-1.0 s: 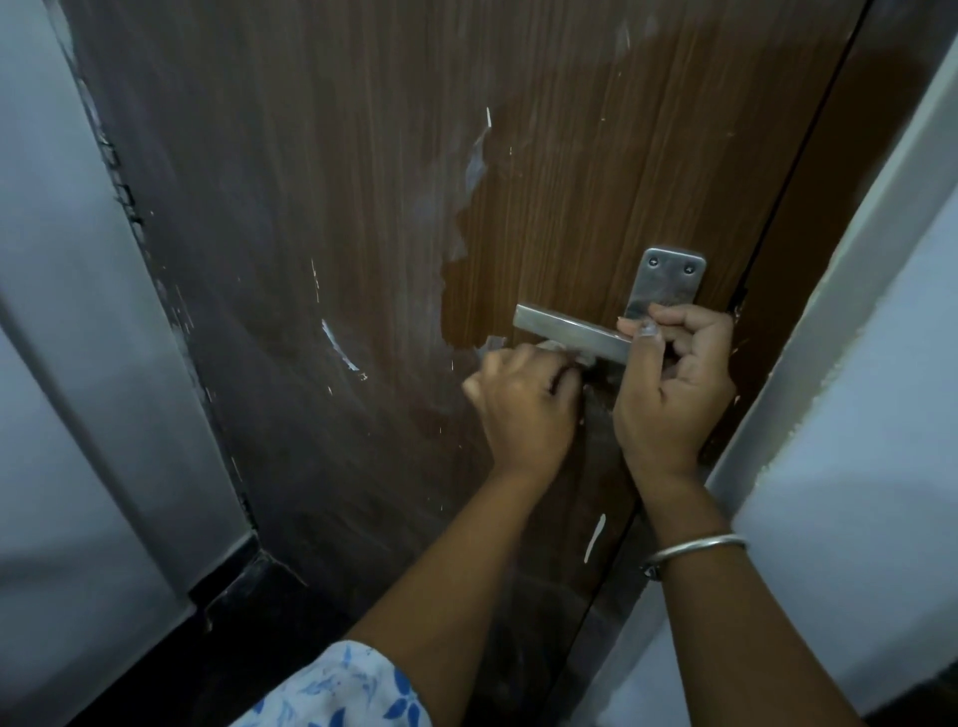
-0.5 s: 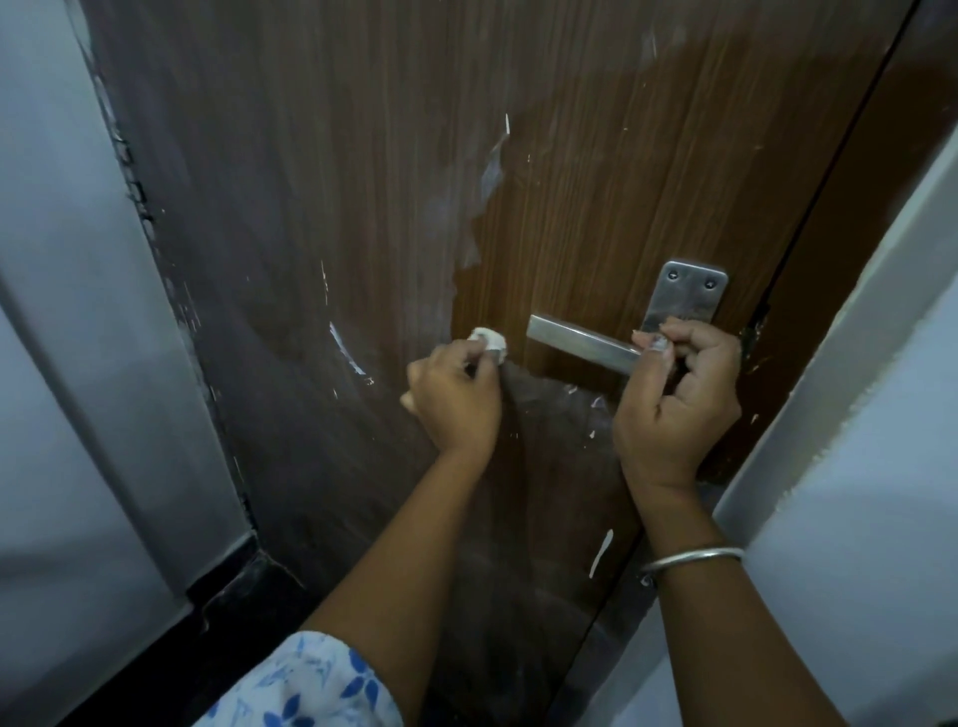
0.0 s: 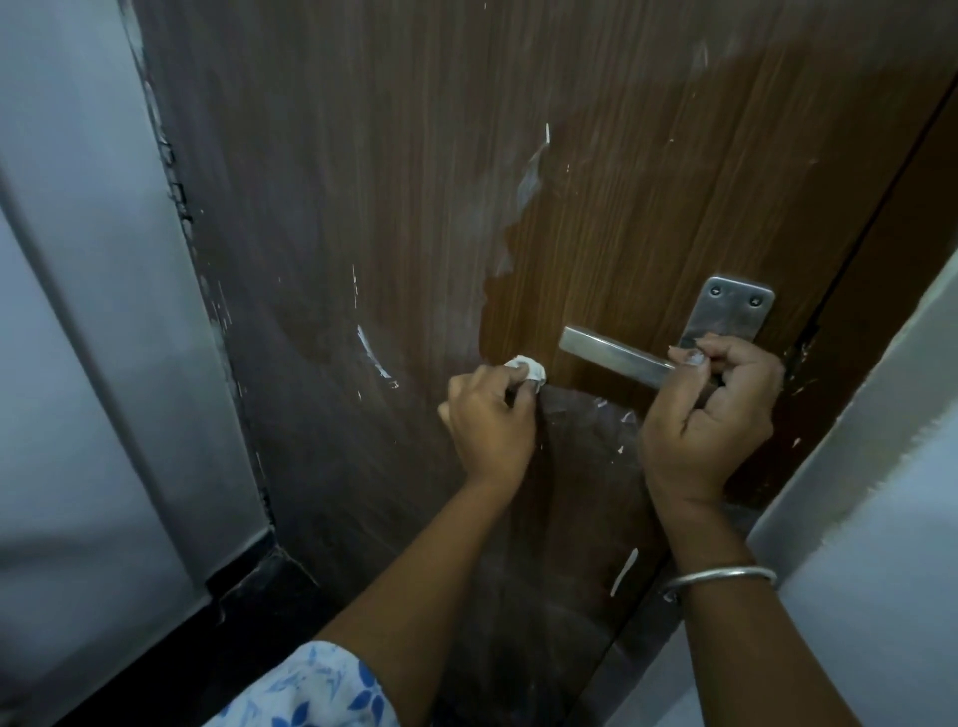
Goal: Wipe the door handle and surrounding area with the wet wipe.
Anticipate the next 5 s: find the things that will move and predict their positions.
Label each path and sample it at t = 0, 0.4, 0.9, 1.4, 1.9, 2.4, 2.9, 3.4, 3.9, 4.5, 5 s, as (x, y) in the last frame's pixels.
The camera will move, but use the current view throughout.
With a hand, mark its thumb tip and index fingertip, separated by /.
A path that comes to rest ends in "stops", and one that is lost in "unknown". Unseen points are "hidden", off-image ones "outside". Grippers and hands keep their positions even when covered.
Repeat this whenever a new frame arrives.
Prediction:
crumpled white wet wipe: (525, 372) (509, 406) (543, 385) (552, 402) (552, 416) (595, 396) (622, 441) (688, 457) (652, 425) (690, 493) (757, 502)
left hand: (527, 379)/(527, 372) (515, 413)/(513, 402) (543, 391)/(542, 386) (542, 407)/(560, 410) (516, 388)/(541, 369) (603, 332)/(616, 334) stops
right hand: (703, 347)/(703, 336) (701, 350)/(699, 338) (691, 365)/(688, 352) (540, 447)/(557, 398) (559, 428)/(565, 409) (588, 417)/(593, 400) (633, 455)/(640, 442) (696, 469)/(714, 463) (661, 437)/(676, 436) (685, 497)/(705, 505) (734, 485)/(731, 487)

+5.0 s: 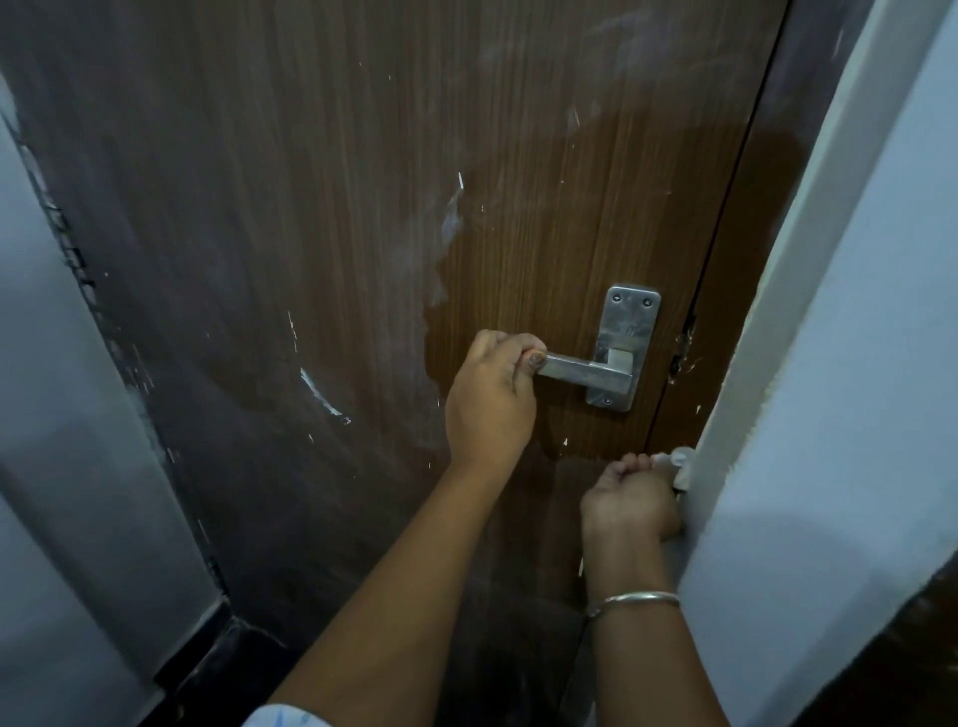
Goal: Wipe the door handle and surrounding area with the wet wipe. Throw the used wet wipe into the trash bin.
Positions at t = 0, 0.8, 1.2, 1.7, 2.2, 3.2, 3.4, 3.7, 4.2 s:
crumpled white wet wipe: (678, 465) (449, 329) (481, 191) (672, 139) (680, 136) (596, 337) (595, 377) (734, 552) outside
left hand: (533, 348)/(545, 344) (423, 328)/(437, 294) (438, 291)/(436, 267) (519, 289)/(519, 253) (520, 273)/(516, 232) (596, 366)/(601, 287) (591, 386)/(597, 358) (719, 570)/(732, 556) outside
right hand: (659, 454)/(657, 456) (415, 350)/(417, 342) (500, 202)/(503, 200) (653, 117)/(650, 152) (639, 225)/(682, 148) (601, 328)/(604, 283) (608, 363)/(605, 342) (764, 551)/(751, 526) outside

